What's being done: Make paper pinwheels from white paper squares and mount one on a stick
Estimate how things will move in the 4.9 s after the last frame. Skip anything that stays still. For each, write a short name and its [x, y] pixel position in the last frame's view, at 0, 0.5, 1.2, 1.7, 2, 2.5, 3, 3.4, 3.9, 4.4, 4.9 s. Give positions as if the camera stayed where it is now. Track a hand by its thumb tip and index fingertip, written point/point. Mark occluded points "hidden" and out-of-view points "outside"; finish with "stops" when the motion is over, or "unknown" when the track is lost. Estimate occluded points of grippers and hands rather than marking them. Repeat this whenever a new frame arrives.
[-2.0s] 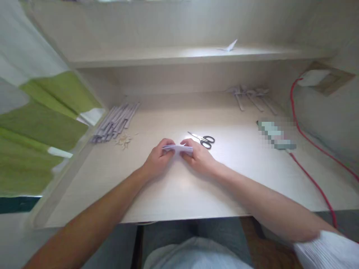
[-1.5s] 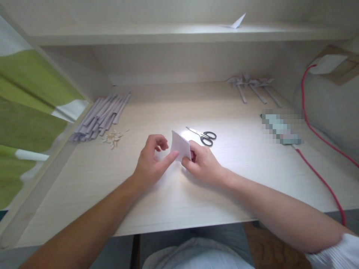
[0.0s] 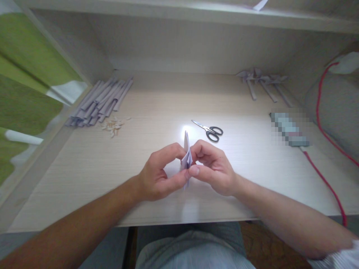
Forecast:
stack of white paper squares: [186, 155] [188, 157] [189, 160] [187, 155] [185, 154] [94, 137] [86, 155] [81, 166] stops
single white paper square: hidden hidden hidden hidden [188, 156] [186, 144] [189, 143] [190, 138] [189, 137] [189, 139] [194, 146]
left hand: [191, 174]/[192, 168] [193, 187]/[200, 177] [192, 195]/[204, 182] [188, 183]/[195, 173] [178, 163]/[181, 163] [87, 165]/[86, 147] unknown
right hand: [188, 171]/[194, 167] [192, 182]/[197, 177] [195, 190]/[198, 188] [191, 175]/[195, 180] [189, 167]/[190, 175] [204, 143]/[206, 146] [202, 142]/[203, 146] [205, 141]/[209, 142] [205, 136]/[210, 134] [201, 154]/[195, 148] [207, 150]/[207, 152]

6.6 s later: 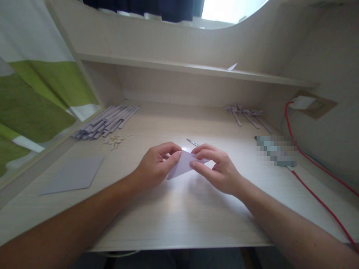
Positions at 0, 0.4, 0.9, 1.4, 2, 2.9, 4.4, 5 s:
single white paper square: [183, 164] [185, 167] [186, 166] [184, 162] [186, 161] [185, 159] [183, 152] [190, 156]
left hand: [182, 154]/[183, 159] [184, 156]/[185, 162] [185, 156]/[185, 163] [184, 154]/[183, 158] [184, 154]/[182, 157] [182, 152]/[181, 154] [177, 145]/[175, 148] [186, 158]/[186, 161]
right hand: [192, 163]/[193, 167] [194, 160]/[195, 167] [194, 161]/[196, 167] [193, 158]/[195, 161] [195, 157]/[196, 159] [195, 157]/[197, 151] [199, 149]/[200, 152] [195, 155]/[194, 158]

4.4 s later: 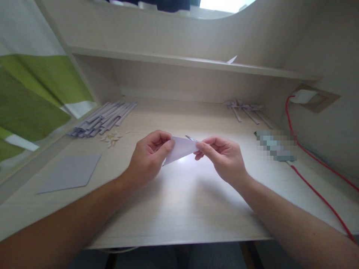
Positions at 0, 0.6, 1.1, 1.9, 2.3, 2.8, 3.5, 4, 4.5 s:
single white paper square: [181, 148] [188, 152] [189, 152] [193, 148] [193, 148] [193, 149] [193, 151] [196, 156] [196, 155]
left hand: [175, 141]/[173, 144] [184, 154]/[184, 158] [183, 156]/[185, 157] [185, 152]/[182, 153] [185, 152]/[182, 154] [185, 152]/[183, 154] [185, 153]/[184, 156] [186, 156]/[185, 160] [186, 153]/[179, 164]
right hand: [197, 144]/[199, 148] [193, 151]/[193, 154] [193, 154]/[190, 157] [194, 149]/[194, 156] [193, 150]/[194, 157] [194, 150]/[195, 157] [195, 150]/[195, 158] [193, 152]/[195, 162] [194, 150]/[194, 159]

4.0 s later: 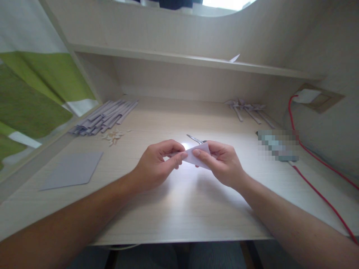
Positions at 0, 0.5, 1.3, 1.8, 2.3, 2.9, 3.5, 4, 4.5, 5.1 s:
single white paper square: [197, 155] [197, 154] [190, 161] [190, 160] [189, 155] [189, 151] [193, 141] [189, 149] [186, 146] [191, 158]
left hand: [188, 155]/[186, 159] [187, 152]/[181, 162] [179, 141]/[174, 151] [186, 147]/[174, 166] [191, 156]/[181, 174] [193, 163]/[185, 179] [194, 166]/[186, 178] [186, 149]/[180, 163] [182, 145]/[179, 154] [186, 153]/[186, 166]
right hand: [194, 151]/[196, 161] [196, 149]/[195, 158] [191, 157]/[194, 165] [191, 155]/[195, 165] [193, 152]/[197, 165] [194, 148]/[193, 159] [198, 142]/[195, 153] [194, 147]/[191, 156] [202, 151]/[195, 138] [190, 157]/[192, 146]

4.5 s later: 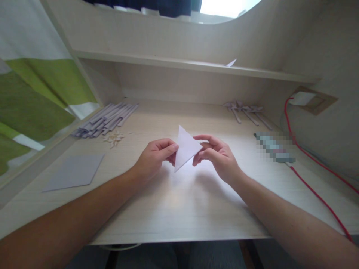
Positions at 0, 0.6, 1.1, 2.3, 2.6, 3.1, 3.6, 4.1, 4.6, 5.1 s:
single white paper square: [186, 147] [191, 159] [188, 154] [191, 156] [190, 159] [189, 160] [187, 158] [191, 146] stops
left hand: [182, 146]/[179, 155] [186, 155]/[185, 166] [184, 153]/[184, 156] [185, 156]/[184, 152] [182, 153]/[183, 150] [178, 153]/[182, 152] [180, 156]/[185, 145] [185, 155]/[182, 162] [181, 150]/[180, 152] [182, 151]/[180, 149]
right hand: [201, 152]/[194, 140] [189, 158]/[192, 148] [192, 155]/[194, 138] [192, 156]/[191, 152] [193, 155]/[190, 153] [200, 154]/[193, 151] [188, 157]/[189, 159] [193, 148]/[188, 150] [190, 153]/[186, 154] [191, 154]/[187, 155]

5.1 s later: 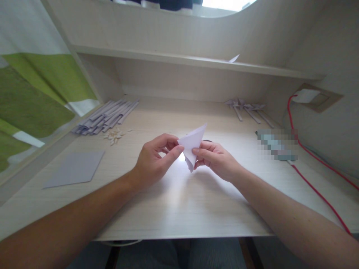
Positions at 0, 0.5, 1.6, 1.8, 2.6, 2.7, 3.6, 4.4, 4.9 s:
single white paper square: [192, 146] [192, 147] [193, 146] [192, 147] [182, 136] [181, 135] [192, 151] [193, 155] [191, 150]
left hand: [183, 148]/[181, 147] [182, 148]/[181, 151] [184, 147]/[180, 157] [185, 148]/[179, 162] [174, 137]/[173, 152] [173, 137]/[173, 150] [186, 151]/[179, 165] [188, 156]/[179, 169] [186, 150]/[179, 164]
right hand: [192, 151]/[187, 153] [192, 151]/[187, 155] [194, 149]/[189, 157] [192, 152]/[188, 161] [189, 155]/[189, 166] [189, 156]/[189, 165] [196, 146]/[193, 148] [202, 138]/[203, 140] [197, 143]/[194, 147]

